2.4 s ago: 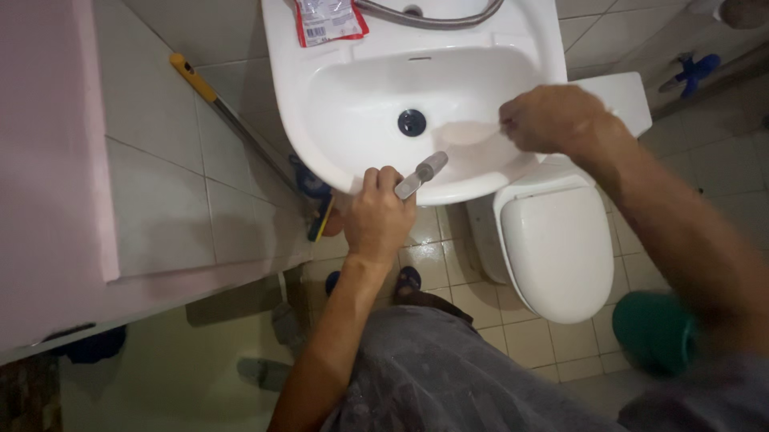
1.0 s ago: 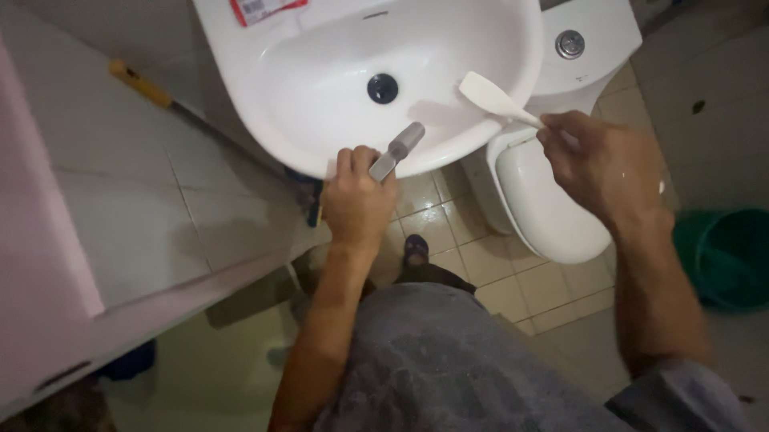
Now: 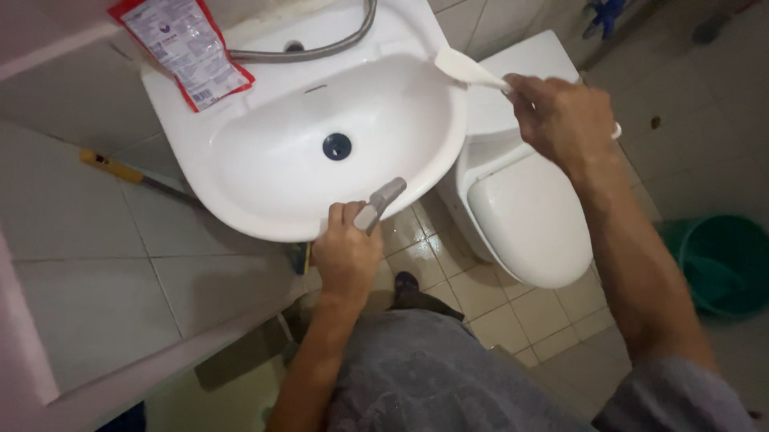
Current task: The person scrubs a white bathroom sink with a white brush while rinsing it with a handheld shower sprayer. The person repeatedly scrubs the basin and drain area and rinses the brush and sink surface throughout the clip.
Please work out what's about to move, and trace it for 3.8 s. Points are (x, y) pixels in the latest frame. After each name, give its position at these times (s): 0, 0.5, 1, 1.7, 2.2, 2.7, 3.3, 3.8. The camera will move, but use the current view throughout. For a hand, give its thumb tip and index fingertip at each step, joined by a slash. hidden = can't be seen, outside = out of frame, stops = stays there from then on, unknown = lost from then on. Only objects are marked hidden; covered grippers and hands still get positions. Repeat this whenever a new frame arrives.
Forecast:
white long-handled scrub brush: (487, 79) (469, 1) (493, 83) (477, 185) (482, 167) (494, 118) (465, 25) outside
metal handheld shower sprayer: (379, 204) (377, 204) (385, 199) (414, 195) (401, 209) (391, 212) (382, 210) (379, 203)
left hand: (372, 218)/(363, 204) (375, 219)/(361, 204) (378, 211)/(369, 204) (405, 216)/(392, 200) (392, 219)/(381, 214) (382, 224)/(373, 219) (370, 210)/(358, 211) (366, 207)/(359, 211)
right hand: (513, 97)/(511, 81) (500, 18)/(494, 3) (521, 106)/(519, 92) (497, 214)/(496, 198) (501, 195)/(502, 180) (521, 138)/(518, 126) (496, 33)/(492, 26) (501, 8)/(499, 3)

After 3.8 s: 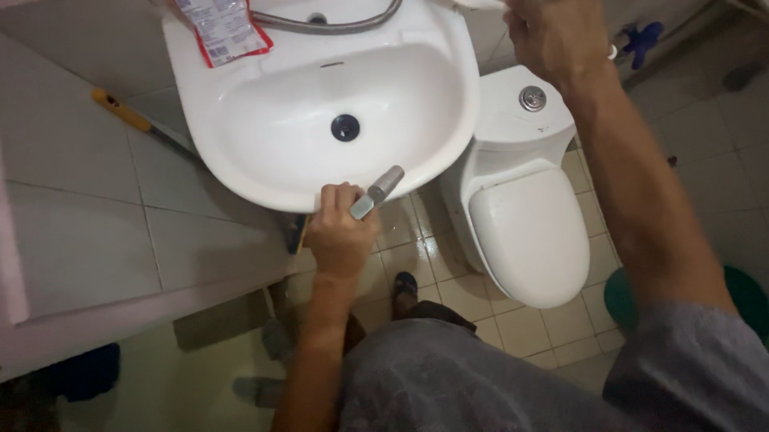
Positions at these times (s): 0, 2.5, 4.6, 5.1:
white long-handled scrub brush: (490, 4) (616, 52) (623, 84) (498, 113)
left hand: (362, 195)/(355, 198) (367, 193)/(355, 193) (365, 193)/(353, 195) (370, 199)/(351, 182)
right hand: (519, 18)/(517, 14) (528, 29)/(523, 30) (525, 53)/(525, 53) (525, 126)/(528, 125)

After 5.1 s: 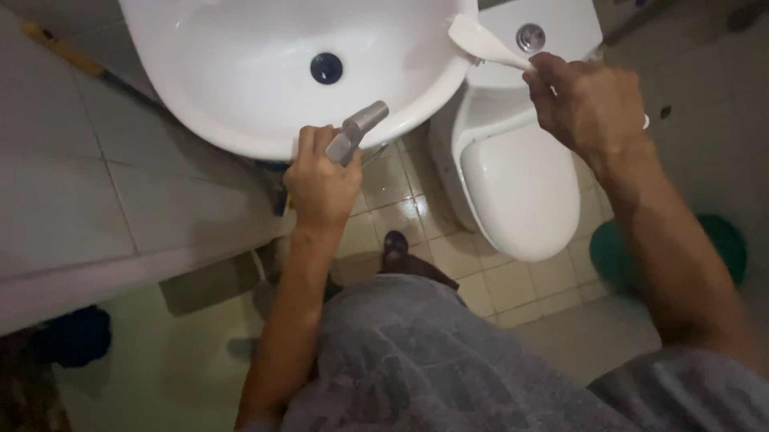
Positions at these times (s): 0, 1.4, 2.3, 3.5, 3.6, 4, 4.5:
white long-handled scrub brush: (505, 55) (300, 130) (184, 51) (225, 76) (292, 96) (344, 102) (274, 68)
metal handheld shower sprayer: (356, 131) (243, 183) (245, 189) (245, 157) (259, 154) (245, 160) (242, 159)
left hand: (355, 151)/(334, 130) (257, 187)/(250, 179) (256, 190)/(227, 162) (263, 161)/(232, 128) (273, 163)/(248, 131) (261, 163)/(231, 133) (256, 161)/(225, 134)
right hand: (534, 72)/(537, 71) (331, 149)/(333, 134) (226, 61)/(252, 57) (262, 81)/(269, 65) (320, 97)/(330, 88) (374, 90)/(374, 84) (308, 71)/(299, 62)

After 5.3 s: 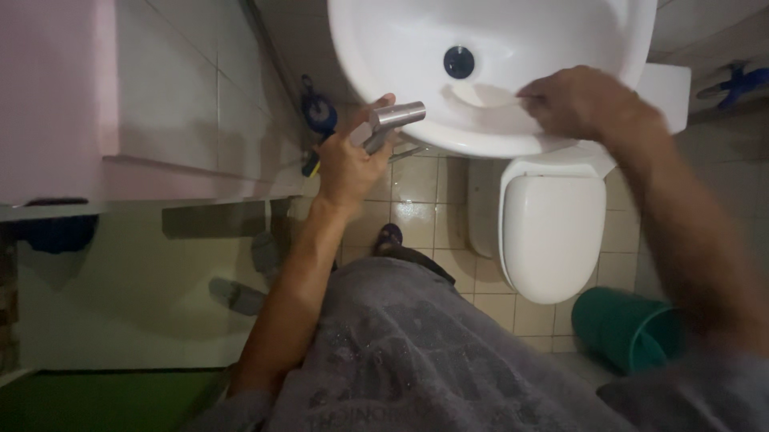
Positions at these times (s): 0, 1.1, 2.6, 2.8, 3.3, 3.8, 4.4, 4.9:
white long-handled scrub brush: (497, 97) (520, 103) (453, 93) (468, 92) (513, 71) (416, 24) (500, 41) (523, 50)
metal handheld shower sprayer: (388, 121) (383, 119) (377, 117) (370, 109) (363, 99) (363, 104) (366, 104) (371, 106)
left hand: (397, 129)/(386, 96) (396, 127)/(386, 95) (388, 123)/(380, 95) (378, 116)/(369, 87) (374, 109)/(364, 75) (373, 114)/(365, 85) (378, 117)/(368, 86) (381, 120)/(371, 88)
right hand: (526, 103)/(524, 98) (547, 106)/(544, 98) (482, 98)/(479, 93) (500, 98)/(498, 101) (546, 80)/(555, 87) (439, 44)/(448, 50) (520, 67)/(519, 70) (537, 76)/(536, 85)

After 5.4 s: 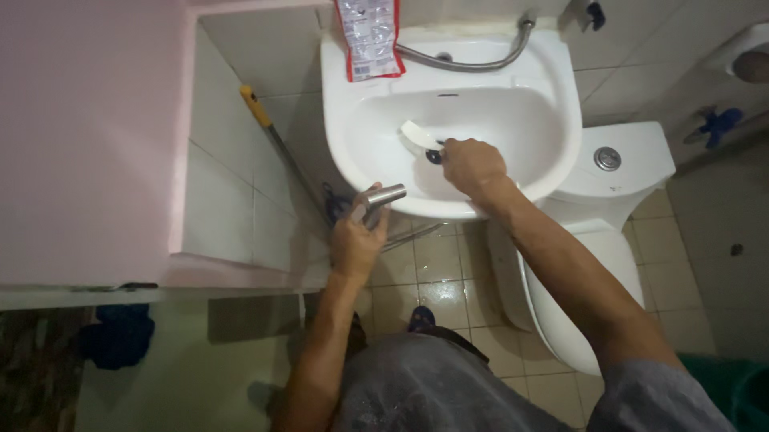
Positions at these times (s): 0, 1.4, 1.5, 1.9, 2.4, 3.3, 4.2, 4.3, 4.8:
white long-handled scrub brush: (428, 142) (423, 166) (416, 163) (422, 157) (422, 158) (421, 170) (500, 161) (505, 156) (519, 148)
metal handheld shower sprayer: (379, 200) (396, 206) (405, 202) (406, 199) (411, 193) (410, 200) (394, 195) stops
left hand: (387, 205)/(377, 183) (401, 212)/(392, 192) (407, 209)/(397, 195) (411, 204)/(398, 196) (413, 202)/(400, 191) (412, 206)/(398, 194) (402, 201)/(385, 192) stops
right hand: (446, 154)/(453, 158) (447, 174)/(456, 172) (442, 173)/(446, 168) (449, 170)/(444, 157) (449, 171)/(445, 161) (447, 175)/(451, 174) (523, 160)/(528, 158) (528, 155)/(536, 154) (553, 168)/(556, 158)

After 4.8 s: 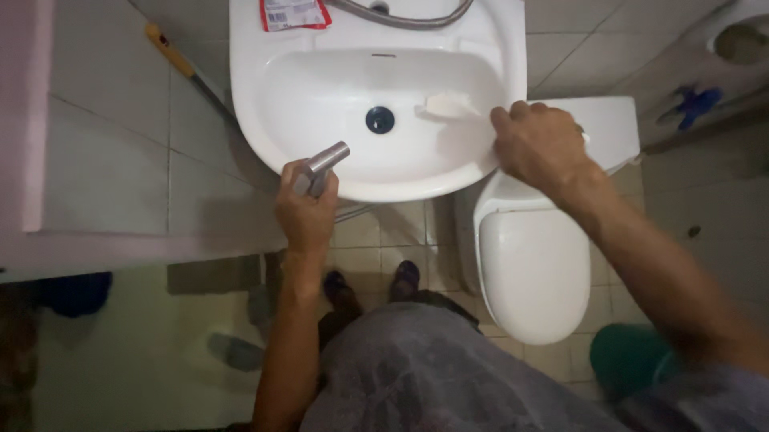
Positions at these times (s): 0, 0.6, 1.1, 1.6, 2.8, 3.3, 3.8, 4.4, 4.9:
white long-handled scrub brush: (469, 110) (495, 92) (473, 85) (377, 85) (489, 84) (481, 87) (371, 91) (381, 87) (479, 93)
right hand: (504, 134)/(508, 123) (540, 126)/(553, 123) (516, 114)/(526, 106) (416, 108)/(430, 100) (524, 111)/(548, 112) (512, 112)/(532, 113) (401, 107)/(423, 106) (414, 109)/(436, 109) (505, 117)/(538, 119)

